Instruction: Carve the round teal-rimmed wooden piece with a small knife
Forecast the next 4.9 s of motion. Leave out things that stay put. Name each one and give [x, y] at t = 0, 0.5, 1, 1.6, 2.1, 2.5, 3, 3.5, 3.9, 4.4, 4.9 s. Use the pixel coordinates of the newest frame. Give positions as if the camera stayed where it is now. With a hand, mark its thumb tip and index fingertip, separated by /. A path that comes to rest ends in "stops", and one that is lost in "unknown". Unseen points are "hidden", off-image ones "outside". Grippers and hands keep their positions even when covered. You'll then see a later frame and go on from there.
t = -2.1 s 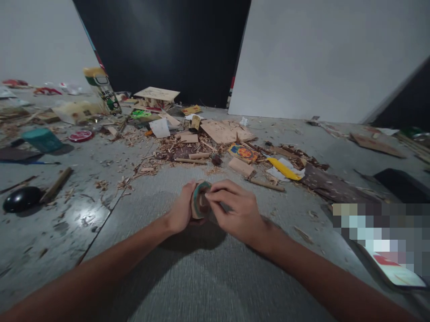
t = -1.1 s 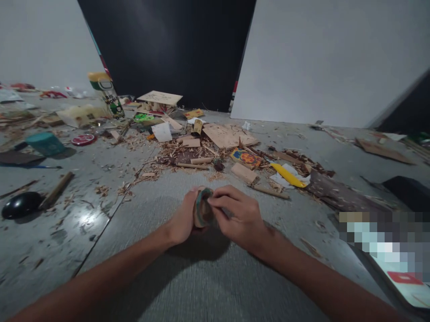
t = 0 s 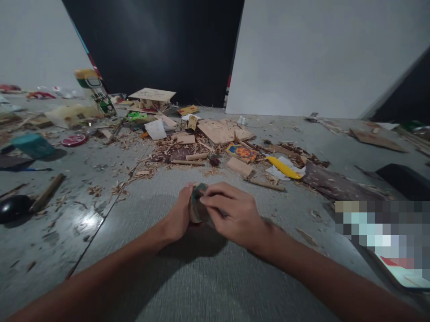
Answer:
small knife blade: [202, 194] [208, 194] [204, 199] [206, 197] [204, 199] [216, 179] [210, 190] [210, 190] [213, 186] [215, 185] [211, 193]
left hand: [194, 180]/[200, 199] [193, 182]/[202, 202] [193, 183]/[202, 203] [192, 184]/[202, 202] [195, 184]/[202, 204] [190, 179]/[213, 191] [193, 180]/[210, 205] [197, 184]/[210, 207] [194, 181]/[213, 199] [193, 181]/[215, 199] [196, 181]/[214, 203]
right hand: [211, 199]/[200, 204] [213, 200]/[203, 206] [212, 202]/[202, 208] [212, 202]/[203, 208] [213, 203]/[203, 208] [221, 183]/[218, 183] [215, 193]/[210, 189] [211, 192]/[209, 190] [215, 189]/[212, 181] [218, 188]/[219, 185] [215, 194]/[211, 196]

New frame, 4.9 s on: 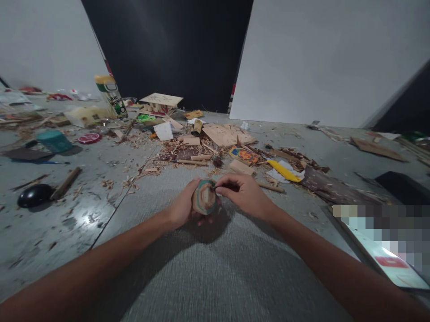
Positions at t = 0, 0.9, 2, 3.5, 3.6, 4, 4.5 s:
small knife blade: [214, 189] [213, 189] [211, 201] [209, 205] [207, 214] [206, 211] [205, 208]
left hand: [201, 178]/[217, 198] [199, 179]/[212, 205] [195, 182]/[208, 187] [198, 181]/[207, 196] [201, 182]/[207, 194] [199, 183]/[206, 197] [190, 181]/[204, 186]
right hand: [218, 189]/[215, 191] [217, 192]/[216, 196] [214, 208]/[212, 218] [214, 209]/[214, 221] [214, 210]/[214, 223] [215, 211]/[216, 224] [212, 208]/[209, 218]

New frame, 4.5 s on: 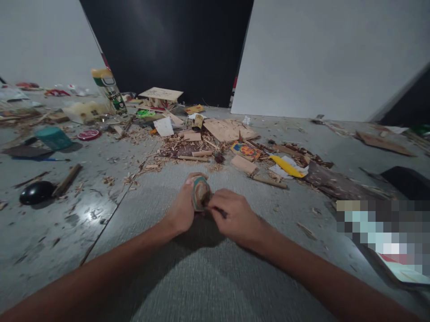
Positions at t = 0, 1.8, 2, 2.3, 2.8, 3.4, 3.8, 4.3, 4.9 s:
round teal-rimmed wooden piece: [201, 193] [202, 190] [200, 190] [202, 193] [201, 189] [205, 180] [228, 194] [232, 197] [221, 204]
small knife blade: [207, 205] [206, 203] [206, 209] [213, 191] [221, 183] [225, 178] [246, 182] [246, 188] [247, 196]
left hand: [192, 178]/[206, 183] [194, 179]/[204, 178] [191, 176]/[201, 178] [197, 180]/[207, 177] [194, 171]/[208, 170] [204, 170]/[210, 175] [228, 199]/[224, 179] [231, 211]/[228, 184] [231, 214]/[221, 181]
right hand: [214, 205]/[211, 215] [210, 205]/[207, 212] [209, 210]/[208, 218] [216, 194]/[214, 194] [222, 185]/[221, 184] [222, 183]/[220, 181] [236, 183]/[234, 191] [243, 205]/[241, 192] [253, 193]/[239, 198]

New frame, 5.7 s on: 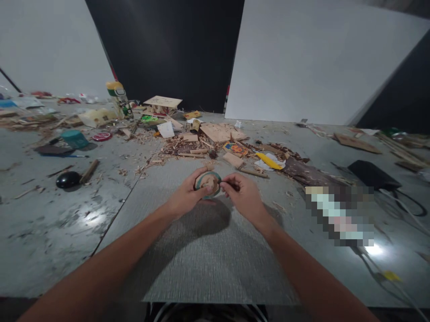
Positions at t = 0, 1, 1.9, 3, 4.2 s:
small knife blade: [220, 182] [214, 190] [215, 192] [216, 193] [214, 188]
left hand: [214, 187]/[211, 170] [212, 182]/[212, 175] [215, 191]/[216, 182] [214, 194]/[217, 184] [213, 185]/[206, 180]
right hand: [221, 184]/[221, 185] [217, 192]/[214, 197] [218, 195]/[217, 201] [218, 194]/[217, 200] [218, 192]/[218, 196]

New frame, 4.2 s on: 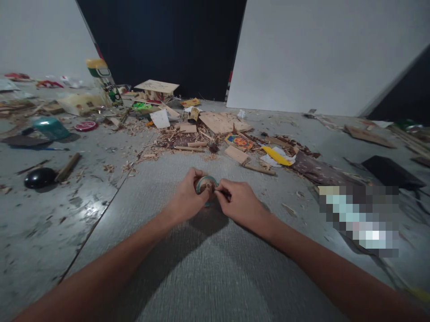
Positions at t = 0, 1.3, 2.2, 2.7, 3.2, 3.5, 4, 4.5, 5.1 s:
left hand: [215, 187]/[207, 179] [211, 182]/[212, 175] [211, 182]/[209, 170] stops
right hand: [221, 194]/[221, 198] [216, 197]/[214, 201] [218, 188]/[217, 193] [216, 194]/[214, 197] [215, 188]/[214, 190] stops

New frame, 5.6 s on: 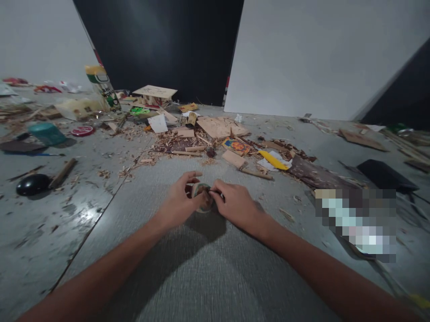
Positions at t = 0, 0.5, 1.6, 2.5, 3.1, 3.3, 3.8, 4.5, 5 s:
round teal-rimmed wooden piece: [202, 197] [199, 194] [202, 185] [207, 197] [202, 189] [207, 189] [207, 192] [209, 194] [211, 195]
small knife blade: [210, 191] [210, 187] [213, 187] [216, 200] [214, 193] [221, 187] [219, 193] [221, 190] [222, 195]
left hand: [209, 194]/[202, 177] [203, 184]/[202, 173] [209, 186]/[201, 171] [216, 192]/[214, 179] [209, 187]/[204, 178] [217, 193]/[216, 190] [219, 200]/[217, 183] [213, 200]/[219, 179] [212, 203]/[220, 181]
right hand: [214, 194]/[213, 196] [212, 189]/[213, 191] [214, 192]/[215, 199] [219, 203]/[222, 210] [216, 199]/[215, 203] [222, 192]/[221, 196] [221, 198]/[220, 202] [218, 194]/[225, 200] [219, 196]/[226, 203]

